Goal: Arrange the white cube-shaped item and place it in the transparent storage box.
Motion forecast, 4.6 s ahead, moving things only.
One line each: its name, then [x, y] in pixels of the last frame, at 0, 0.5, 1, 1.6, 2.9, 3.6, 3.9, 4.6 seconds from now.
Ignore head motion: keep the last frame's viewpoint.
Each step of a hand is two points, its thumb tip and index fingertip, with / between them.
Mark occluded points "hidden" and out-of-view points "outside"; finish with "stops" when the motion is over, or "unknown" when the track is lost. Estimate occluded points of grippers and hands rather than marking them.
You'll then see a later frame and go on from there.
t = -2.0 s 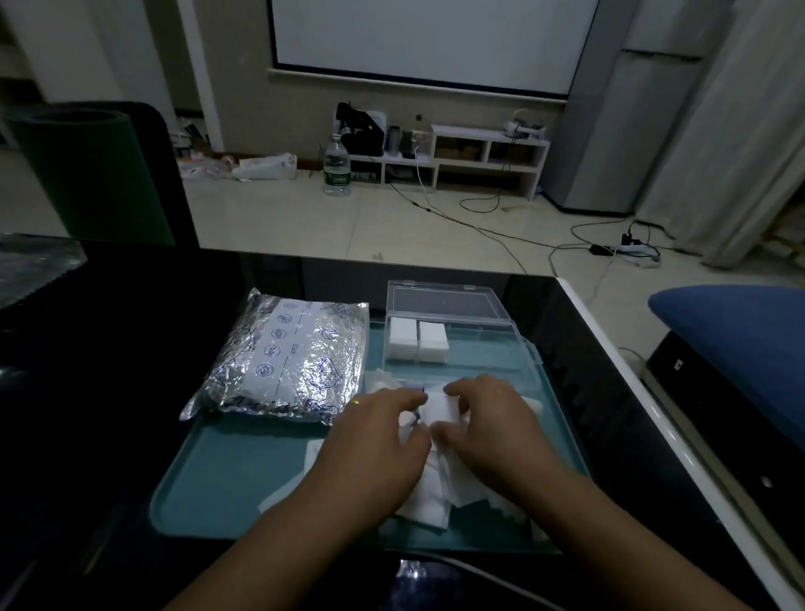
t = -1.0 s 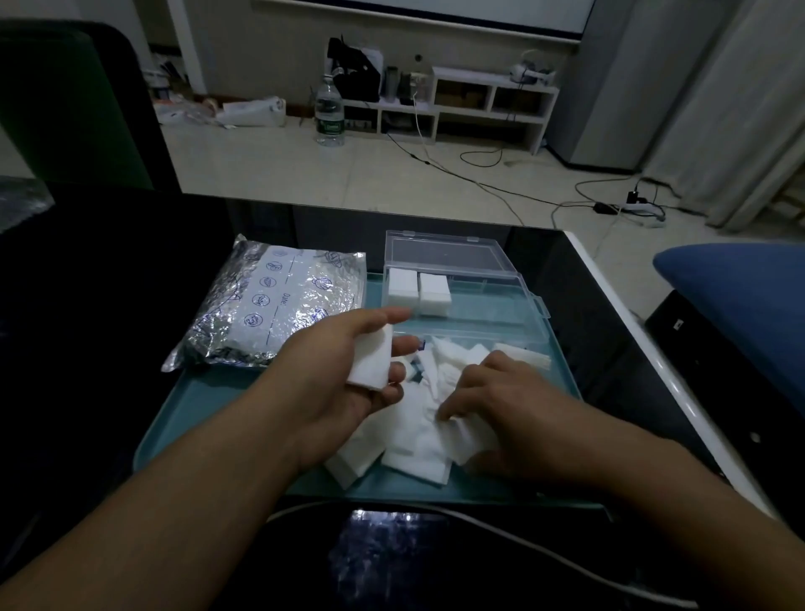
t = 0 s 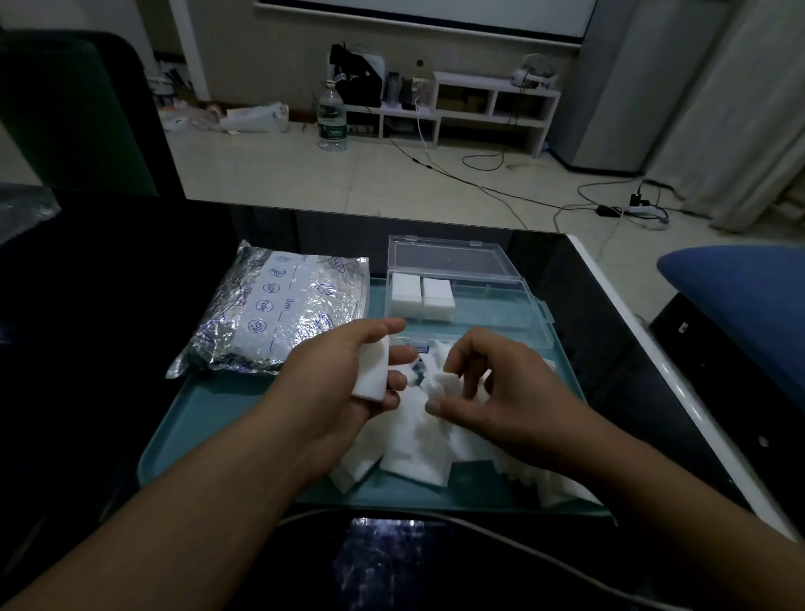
stack of white cotton pads: [371, 369] [369, 372] [406, 380] [419, 373] [374, 359] [376, 363] [364, 354] [360, 352]
small bunch of white cotton pads: [445, 388] [439, 368] [420, 378] hidden hidden hidden hidden hidden
left hand: [389, 327]/[410, 325] [380, 328]/[395, 325] [390, 325]/[450, 343] [404, 307]/[459, 338] [353, 298]/[403, 321] [355, 300]/[405, 323] [338, 294]/[388, 315] [334, 293]/[381, 316]
right hand: [424, 404]/[447, 375] [458, 340]/[448, 342] [431, 342]/[429, 334] [401, 423]/[411, 297] [451, 370]/[453, 330] [458, 361]/[464, 370] [436, 396]/[431, 398] [425, 365]/[427, 353]

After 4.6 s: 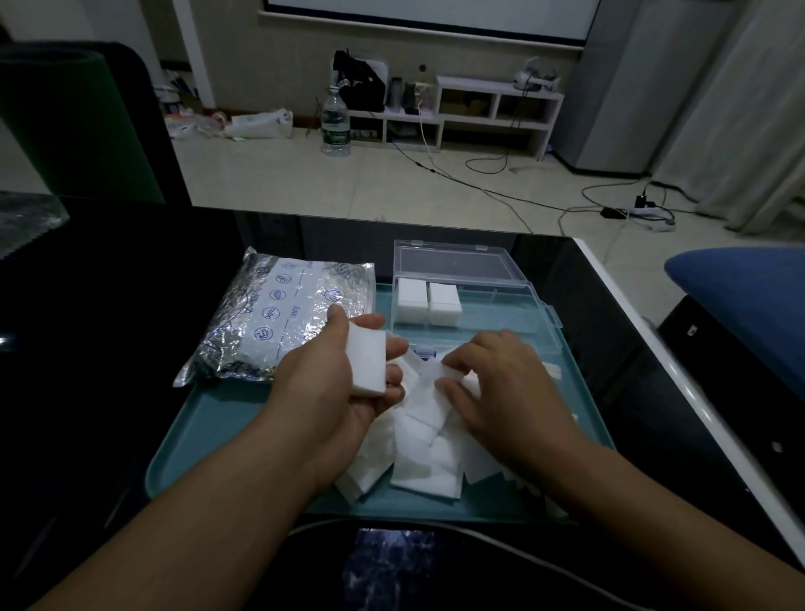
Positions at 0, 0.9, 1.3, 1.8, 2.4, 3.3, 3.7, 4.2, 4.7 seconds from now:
stack of white cotton pads: [367, 360] [415, 384] [423, 386] [433, 389] [436, 381] [436, 380] [434, 382] [430, 382] [423, 389]
white cotton pad: [450, 378] [423, 373] hidden hidden hidden hidden hidden hidden hidden
left hand: [340, 301]/[388, 323] [399, 328]/[446, 350] [420, 338]/[472, 349] [425, 344]/[465, 343] [440, 344]/[467, 331] [435, 338]/[470, 345] [427, 340]/[460, 345] [457, 396]/[477, 362] [467, 387]/[473, 383]
right hand: [433, 373]/[435, 360] [426, 391]/[436, 288] [423, 445]/[421, 302] [423, 434]/[426, 296] [428, 427]/[430, 291] [427, 430]/[427, 292] [422, 439]/[429, 287] [415, 437]/[417, 296] [413, 455]/[394, 319]

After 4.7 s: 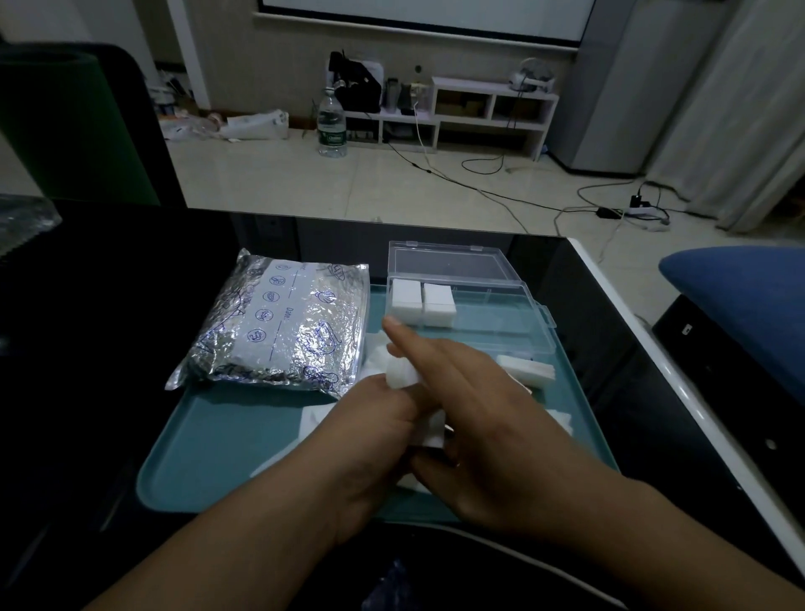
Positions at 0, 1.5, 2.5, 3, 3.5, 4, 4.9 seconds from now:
stack of white cotton pads: [415, 391] [397, 377] [420, 389] [426, 381] [399, 375] [399, 376] [419, 388]
white cotton pad: hidden hidden hidden hidden [502, 390] [490, 358] hidden
left hand: [460, 388]/[466, 384] [387, 319]/[428, 336] [412, 334]/[445, 346] [421, 329]/[459, 330] [389, 319]/[426, 331] [384, 320]/[422, 329] [413, 330]/[448, 339]
right hand: [406, 456]/[386, 320] [495, 322]/[486, 308] [414, 434]/[412, 312] [410, 423]/[422, 300] [492, 388]/[483, 366] [495, 329]/[489, 323] [408, 434]/[416, 303]

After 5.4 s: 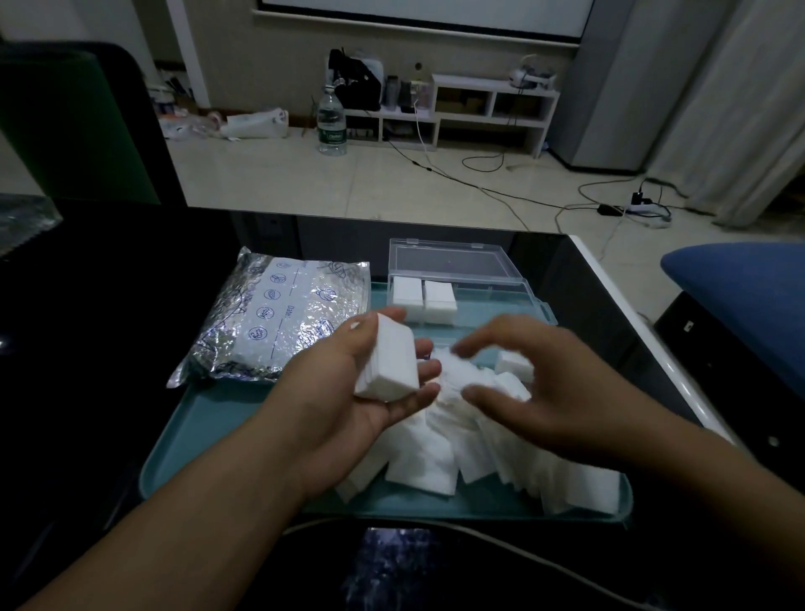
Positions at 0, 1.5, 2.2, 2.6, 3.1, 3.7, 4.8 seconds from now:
stack of white cotton pads: [390, 360] [411, 376] [386, 359] [380, 363] [383, 364] [378, 361] [415, 382]
white cotton pad: hidden hidden hidden [463, 376] [462, 380] [455, 335] hidden
left hand: [378, 312]/[413, 313] [402, 323]/[436, 322] [377, 312]/[410, 309] [373, 312]/[403, 316] [372, 314]/[404, 317] [366, 313]/[396, 313] [415, 322]/[445, 335]
right hand: [457, 385]/[447, 343] [427, 382]/[432, 304] [461, 347]/[456, 310] [445, 377]/[446, 338] [442, 379]/[444, 354] [468, 327]/[462, 292] [413, 425]/[420, 295]

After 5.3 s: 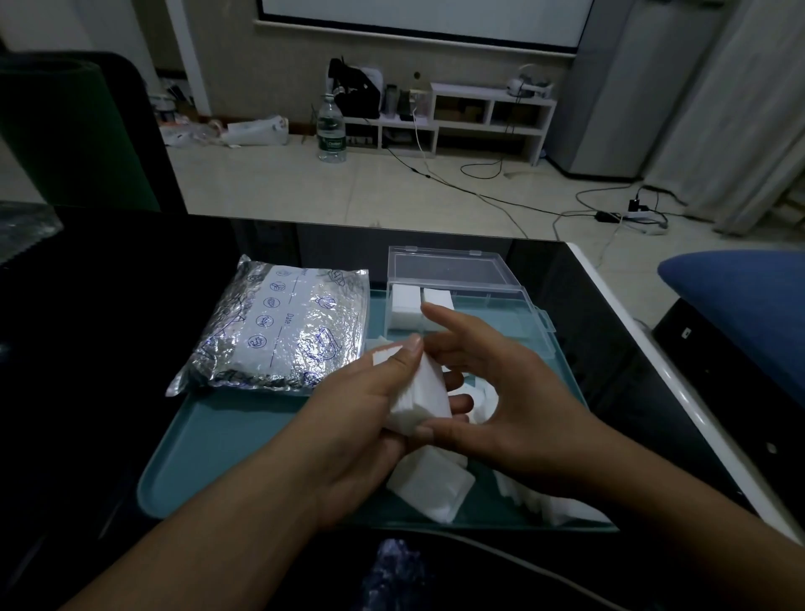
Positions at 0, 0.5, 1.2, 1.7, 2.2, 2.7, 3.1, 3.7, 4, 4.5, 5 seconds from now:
stack of white cotton pads: [416, 393] [398, 378] [379, 371] [376, 368] [411, 387] [413, 384] [418, 388] stops
white cotton pad: hidden hidden [470, 388] [467, 342] [430, 375] hidden hidden hidden hidden hidden hidden
left hand: [426, 339]/[452, 341] [413, 329]/[429, 315] [372, 313]/[406, 321] [367, 309]/[399, 316] [408, 333]/[438, 340] [407, 330]/[440, 337] [418, 334]/[442, 336] [421, 340]/[441, 336] [423, 343]/[445, 340] [434, 345]/[460, 341] [433, 340]/[461, 344]
right hand: [413, 433]/[420, 302] [421, 393]/[433, 294] [460, 377]/[446, 364] [486, 327]/[474, 296] [445, 361]/[435, 326] [411, 415]/[409, 334] [417, 428]/[417, 315] [415, 437]/[415, 324] [414, 428]/[418, 310] [430, 425]/[425, 312] [425, 433]/[424, 309]

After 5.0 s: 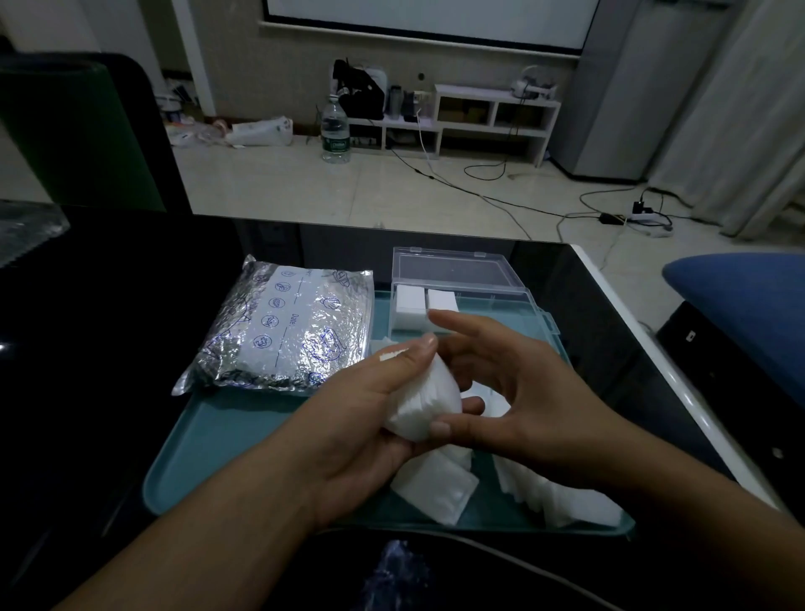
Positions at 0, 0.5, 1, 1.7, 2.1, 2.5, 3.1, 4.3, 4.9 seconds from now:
stack of white cotton pads: [421, 396] [415, 396] [425, 389] [430, 395] [434, 388] [429, 349] [448, 342] [438, 345] [442, 343]
left hand: [439, 342]/[466, 346] [447, 422]/[480, 360] [479, 413]/[474, 363] [473, 417]/[479, 381] [463, 393]/[471, 402] [460, 366]/[434, 291] [467, 364]/[420, 279] [426, 352]/[410, 306] [431, 354]/[405, 295]
right hand: [430, 435]/[429, 310] [405, 454]/[405, 319] [414, 448]/[410, 306] [404, 456]/[410, 304] [415, 454]/[422, 307] [441, 350]/[420, 387] [442, 358]/[424, 306] [440, 366]/[418, 338] [455, 357]/[423, 341]

